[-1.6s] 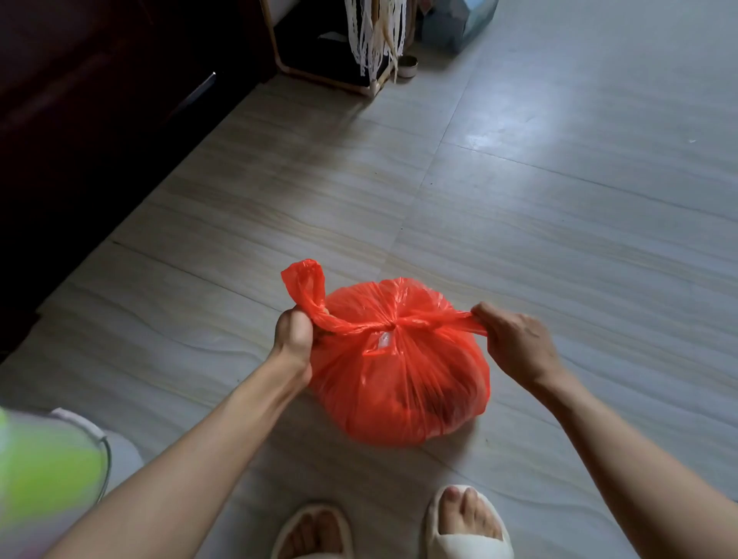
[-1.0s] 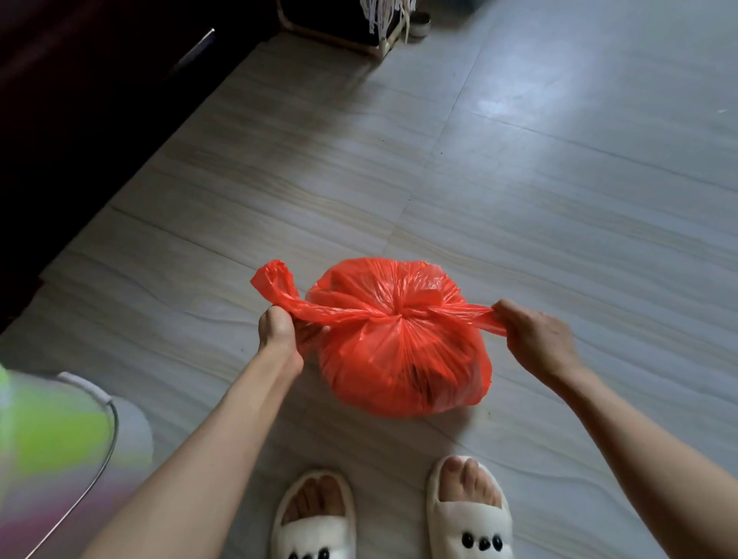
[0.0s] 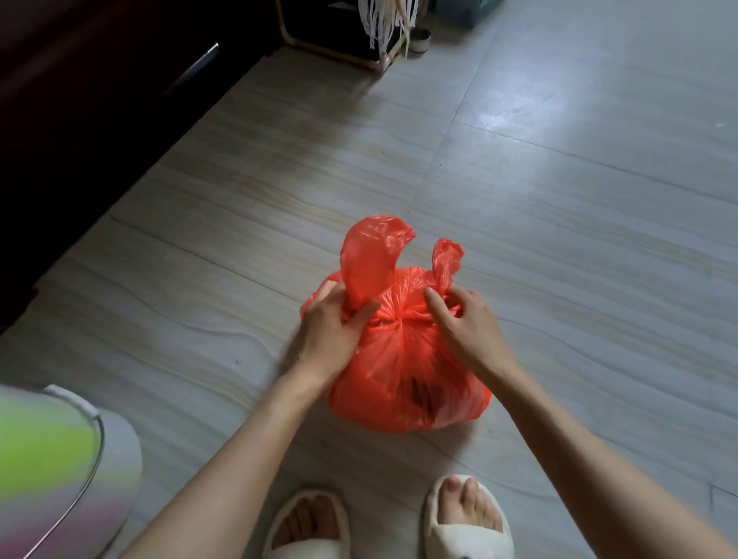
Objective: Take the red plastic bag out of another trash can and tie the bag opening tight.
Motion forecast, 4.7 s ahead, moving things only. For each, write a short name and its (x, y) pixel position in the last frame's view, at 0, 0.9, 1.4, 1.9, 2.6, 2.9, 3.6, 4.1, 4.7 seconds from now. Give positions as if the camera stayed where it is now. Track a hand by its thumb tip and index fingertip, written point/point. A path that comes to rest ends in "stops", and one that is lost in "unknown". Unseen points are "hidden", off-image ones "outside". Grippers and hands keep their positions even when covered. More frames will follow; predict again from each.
full red plastic trash bag: (401, 349) (403, 347) (403, 350) (404, 350) (396, 333) (397, 338) (388, 339) (381, 342) (381, 344)
left hand: (374, 295)/(359, 293) (397, 287)/(407, 286) (416, 285)/(402, 303) (406, 282)/(397, 319) (389, 306)/(392, 291) (394, 314)/(398, 302) (364, 292)/(373, 282) (363, 286)/(378, 276) (364, 277)/(373, 301)
right hand: (423, 289)/(429, 309) (469, 290)/(465, 294) (454, 295)/(446, 241) (464, 239)/(462, 250) (441, 352)/(436, 376) (436, 297)/(415, 271) (393, 322)/(397, 335) (366, 306)/(365, 298) (376, 301)/(368, 268)

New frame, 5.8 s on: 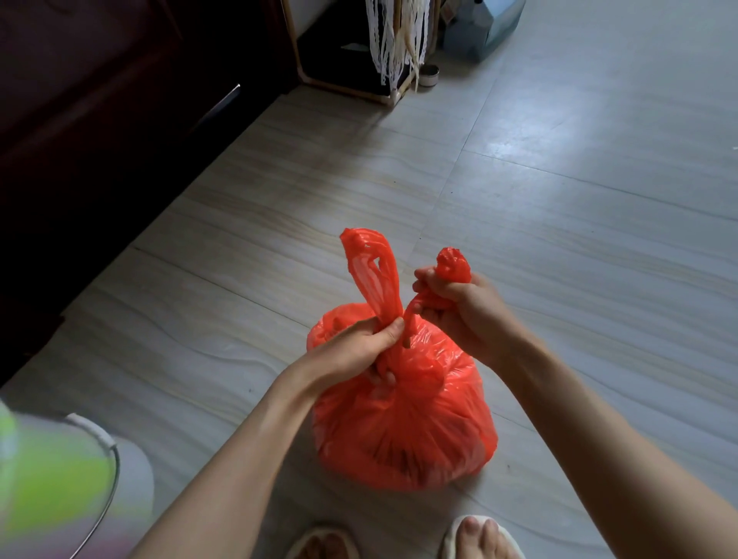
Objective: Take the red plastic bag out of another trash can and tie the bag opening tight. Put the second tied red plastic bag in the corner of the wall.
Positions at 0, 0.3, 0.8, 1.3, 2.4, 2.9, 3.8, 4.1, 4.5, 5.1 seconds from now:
full red plastic trash bag: (402, 394) (403, 398) (398, 381) (387, 376) (384, 388) (386, 388) (379, 391) (377, 374) (532, 273) hidden
left hand: (406, 315)/(411, 343) (393, 320)/(407, 353) (387, 350)/(393, 330) (368, 345)/(387, 340) (368, 323)/(376, 314) (374, 336)/(374, 330) (325, 364)/(328, 359) (306, 301)/(310, 258) (482, 220)/(453, 236) unknown
right hand: (421, 275)/(415, 276) (424, 289)/(423, 283) (426, 385)/(435, 396) (422, 345)/(406, 346) (398, 347)/(386, 340) (384, 329)/(397, 337) (425, 365)/(414, 338) (410, 371)/(405, 349) (566, 316)/(532, 289) unknown

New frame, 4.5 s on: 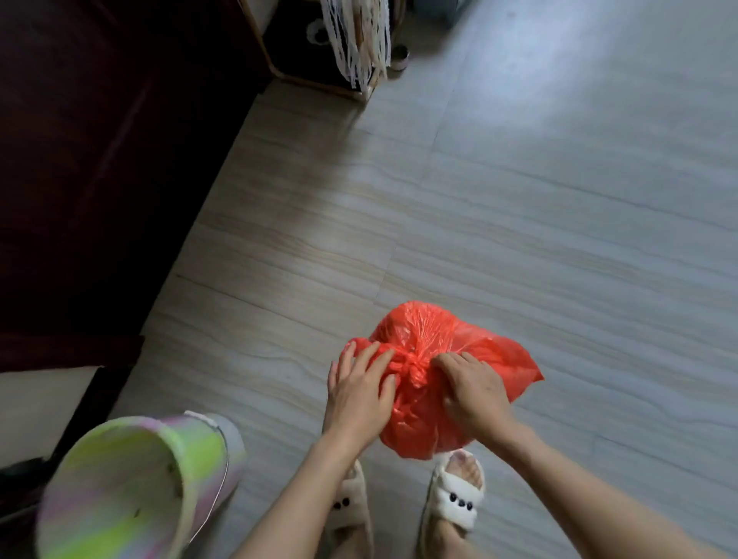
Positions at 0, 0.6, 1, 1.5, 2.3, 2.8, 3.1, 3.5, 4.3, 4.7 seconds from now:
full red plastic trash bag: (429, 377) outside outside outside outside outside outside outside outside outside

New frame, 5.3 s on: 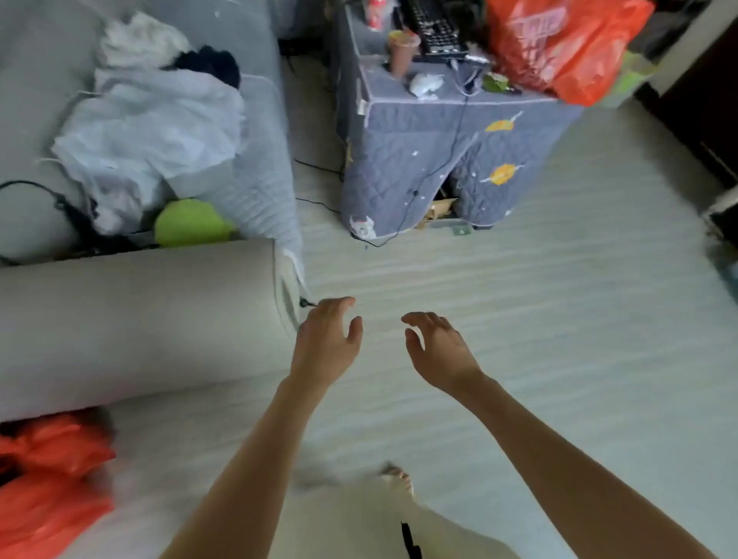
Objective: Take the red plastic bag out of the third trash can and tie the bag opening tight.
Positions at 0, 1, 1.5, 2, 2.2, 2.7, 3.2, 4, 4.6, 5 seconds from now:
left hand: (355, 317)/(350, 298) outside/(727, 120) outside outside outside outside outside outside outside outside
right hand: (408, 328)/(403, 311) outside outside outside outside outside outside outside outside outside

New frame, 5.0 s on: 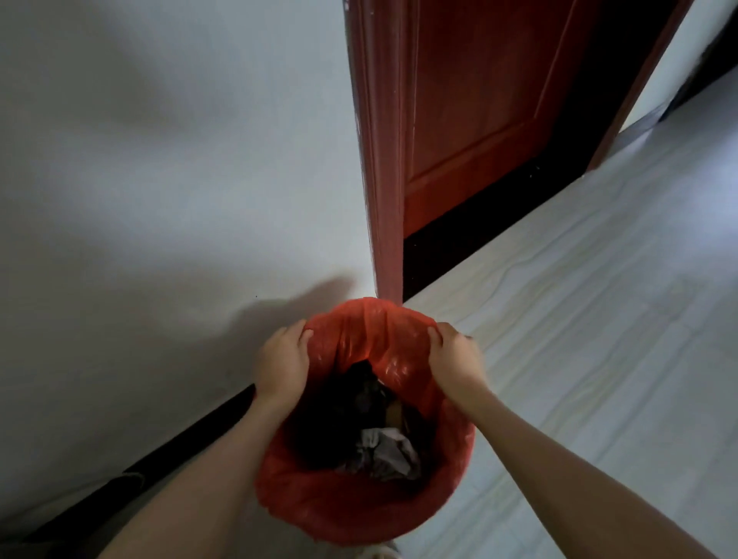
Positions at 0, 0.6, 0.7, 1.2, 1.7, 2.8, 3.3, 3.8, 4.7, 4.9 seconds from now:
partly filled red plastic trash bag: (367, 421) (348, 446) (346, 448) (336, 466) (336, 442) (728, 422) outside outside outside outside
left hand: (306, 332)/(302, 324) (330, 505)/(339, 420) outside/(331, 469) (298, 461)/(301, 461) (267, 441)/(257, 425) (715, 235)/outside outside (683, 503)/(640, 446) outside outside
right hand: (434, 326)/(431, 332) (366, 422)/(394, 349) (373, 481)/(376, 393) (382, 497)/(381, 492) (400, 442)/(400, 429) outside outside outside outside outside

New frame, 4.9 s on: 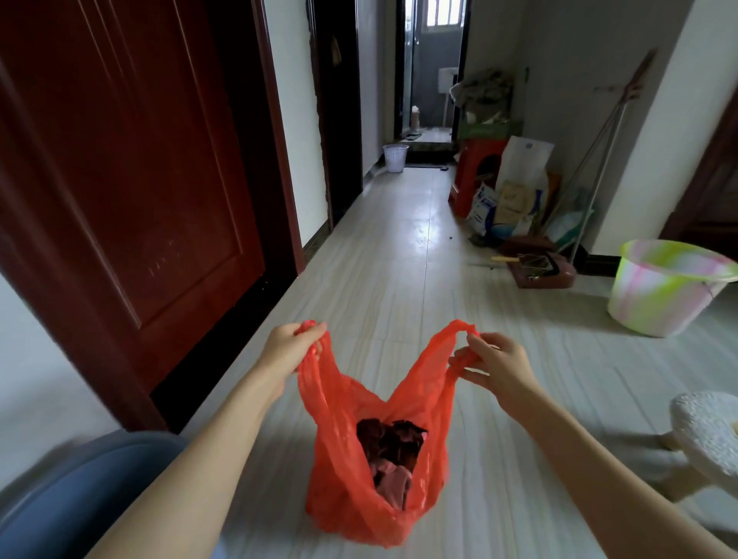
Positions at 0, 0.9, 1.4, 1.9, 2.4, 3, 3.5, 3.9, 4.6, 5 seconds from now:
partly filled red plastic trash bag: (381, 455) (394, 425) (390, 423) (395, 417) (397, 448) (396, 460) (397, 462) (398, 457) (391, 461) (381, 475)
left hand: (327, 323)/(328, 338) (328, 369)/(339, 375) (353, 400)/(335, 367) (356, 368)/(361, 367) (376, 419)/(369, 411) (361, 416)/(371, 412) (366, 425)/(369, 422) (352, 411)/(368, 410) (368, 415)/(378, 421) (385, 425)/(382, 421)
right hand: (466, 335)/(461, 339) (472, 391)/(464, 399) (425, 416)/(443, 365) (419, 387)/(423, 380) (439, 392)/(434, 391) (418, 459)/(422, 450) (435, 424)/(427, 414) (433, 426)/(432, 428) (415, 411)/(408, 404) (386, 426)/(387, 427)

